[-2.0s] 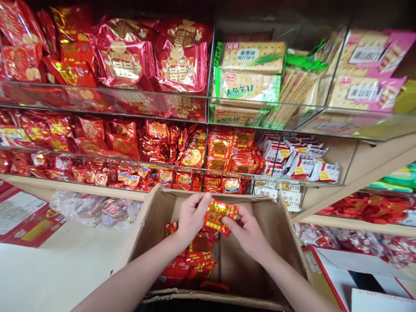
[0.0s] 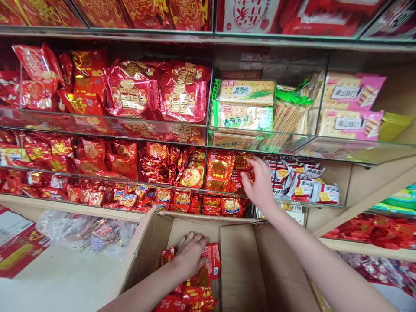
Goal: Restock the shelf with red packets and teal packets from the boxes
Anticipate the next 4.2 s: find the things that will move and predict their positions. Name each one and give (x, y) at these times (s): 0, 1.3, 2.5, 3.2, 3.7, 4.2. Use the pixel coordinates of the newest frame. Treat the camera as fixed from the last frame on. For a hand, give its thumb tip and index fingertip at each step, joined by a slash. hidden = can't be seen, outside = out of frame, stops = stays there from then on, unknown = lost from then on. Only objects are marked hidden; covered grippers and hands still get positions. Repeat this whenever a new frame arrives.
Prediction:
small red and gold snack packet: (211, 260) (226, 252) (245, 210) (241, 161) (242, 162) (244, 162)
small red and gold snack packet: (198, 279) (198, 279) (198, 279) (198, 279) (198, 279) (199, 292)
left hand: (206, 260)/(210, 241) (221, 226)/(216, 231) (213, 224)/(215, 217) (220, 247)/(220, 244) (210, 282)/(215, 266) (216, 291)/(214, 281)
right hand: (242, 176)/(245, 163) (232, 240)/(227, 241) (255, 215)/(254, 207) (243, 165)/(249, 157) (243, 166)/(251, 156) (217, 276)/(208, 261)

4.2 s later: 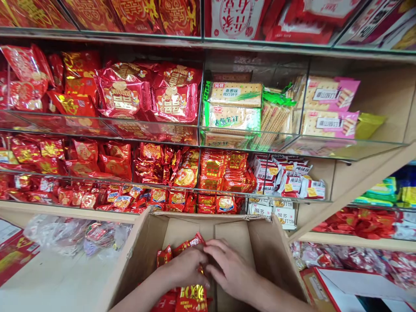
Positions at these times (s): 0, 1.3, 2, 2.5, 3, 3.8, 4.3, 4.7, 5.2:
small red and gold snack packet: (193, 288) (217, 232) (236, 164) (235, 162) (238, 165) stops
small red and gold snack packet: (194, 244) (194, 244) (194, 244) (200, 246) (198, 250) (222, 237) (223, 210) (231, 205) (222, 210)
left hand: (211, 287)/(209, 278) (204, 211)/(202, 220) (200, 240)/(203, 235) (198, 258)/(202, 257) unknown
right hand: (211, 272)/(202, 258) (224, 225)/(224, 221) (240, 162)/(245, 155) (232, 167)/(243, 154) (204, 260)/(197, 253) (225, 221)/(223, 227) (235, 193)/(234, 205) (243, 201)/(237, 201) (237, 204)/(235, 193)

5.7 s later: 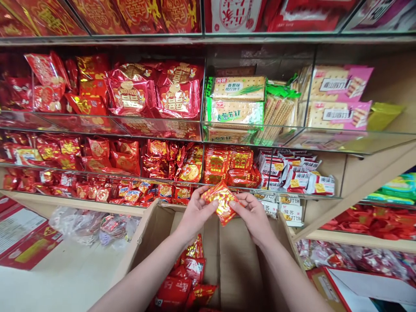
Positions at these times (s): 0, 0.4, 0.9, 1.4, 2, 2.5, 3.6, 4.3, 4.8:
small red and gold snack packet: (222, 202) (235, 202) (241, 160) stops
small red and gold snack packet: (192, 249) (192, 249) (192, 249) (192, 249) (192, 249) (194, 246) (213, 216) (218, 214) (220, 213)
left hand: (218, 202)/(214, 192) (220, 224)/(221, 210) (195, 250)/(201, 238) (194, 263)/(201, 241) (196, 263)/(200, 246) (196, 263)/(200, 247) (212, 208)/(205, 207) (214, 217)/(211, 208) (216, 220)/(212, 213)
right hand: (230, 204)/(231, 201) (243, 194)/(240, 190) (247, 160)/(251, 152) (244, 164)/(247, 151) (239, 187)/(237, 186) (240, 177)/(238, 177) (227, 204)/(225, 206) (224, 213)/(224, 209) (227, 212)/(226, 206)

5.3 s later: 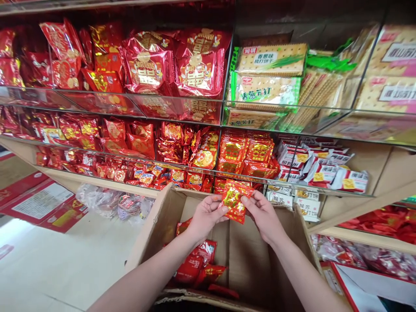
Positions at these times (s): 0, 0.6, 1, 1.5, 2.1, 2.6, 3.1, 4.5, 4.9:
small red and gold snack packet: (236, 200) (240, 193) (234, 162) (228, 163) (232, 164) stops
small red and gold snack packet: (206, 251) (206, 251) (206, 251) (206, 251) (208, 248) (226, 226) (234, 209) (247, 199) (262, 152)
left hand: (229, 208)/(224, 200) (222, 198)/(220, 183) (217, 203)/(218, 196) (221, 218)/(225, 214) (210, 259)/(215, 248) (225, 204)/(221, 203) (225, 208)/(225, 207) (229, 199)/(223, 197) (213, 216)/(213, 213)
right hand: (244, 198)/(241, 193) (248, 191)/(248, 183) (238, 159)/(241, 153) (234, 163)/(232, 157) (223, 242)/(219, 240) (232, 210)/(230, 213) (246, 206)/(245, 211) (254, 198)/(250, 182) (270, 152)/(263, 142)

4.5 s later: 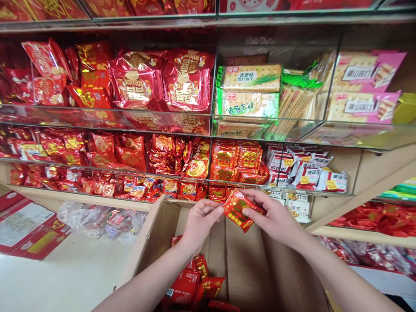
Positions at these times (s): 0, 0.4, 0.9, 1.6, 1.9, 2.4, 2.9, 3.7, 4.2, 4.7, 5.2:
small red and gold snack packet: (241, 210) (252, 161) (248, 160) (251, 159) (251, 159) (251, 159) (251, 159) (251, 159) (251, 159) (251, 159) hidden
small red and gold snack packet: (198, 263) (198, 263) (193, 255) (195, 244) (223, 218) (222, 228) (223, 223) (256, 208) (236, 223) (269, 181) (253, 165)
left hand: (223, 210)/(218, 208) (210, 228)/(209, 225) (195, 266)/(204, 245) (194, 245)/(195, 242) (218, 209)/(213, 204) (219, 212)/(219, 211) (222, 223)/(218, 212) (224, 227)/(222, 220) (224, 226)/(220, 219) (221, 258)/(225, 247) (218, 277)/(219, 261)
right hand: (248, 208)/(243, 191) (259, 160)/(253, 151) (245, 163)/(247, 153) (219, 242)/(213, 220) (232, 216)/(229, 214) (231, 226)/(227, 217) (234, 221)/(232, 216) (269, 212)/(271, 211) (244, 230)/(245, 227) (275, 190)/(281, 191) (258, 166)/(261, 163)

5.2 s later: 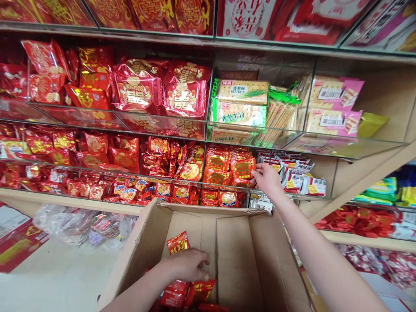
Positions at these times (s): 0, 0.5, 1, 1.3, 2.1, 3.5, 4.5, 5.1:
small red and gold snack packet: (244, 170) (243, 178) (245, 169) stops
small red and gold snack packet: (201, 290) (203, 290) (230, 217) (243, 184) hidden hidden hidden hidden
small red and gold snack packet: hidden hidden (208, 227) (213, 225) (241, 182) (237, 178) (244, 182) (244, 182)
small red and gold snack packet: (178, 244) (178, 244) (178, 244) (178, 244) (178, 244) (178, 244) (181, 250) (220, 216)
small red and gold snack packet: hidden hidden (203, 291) (203, 291) (203, 291) (203, 291) (200, 282) (218, 299)
left hand: (208, 282)/(209, 266) (203, 297)/(209, 281) (220, 245)/(214, 209) (209, 220)/(207, 212) (237, 181)/(240, 174) (219, 173)/(222, 174) (188, 272)/(194, 253) (216, 217)/(217, 210)
right hand: (249, 172)/(251, 168) (251, 176)/(254, 166) (244, 210)/(246, 210) (251, 186)/(247, 183) (246, 172)/(244, 173) (246, 179)/(244, 177) (204, 289)/(202, 286) (227, 218)/(225, 216)

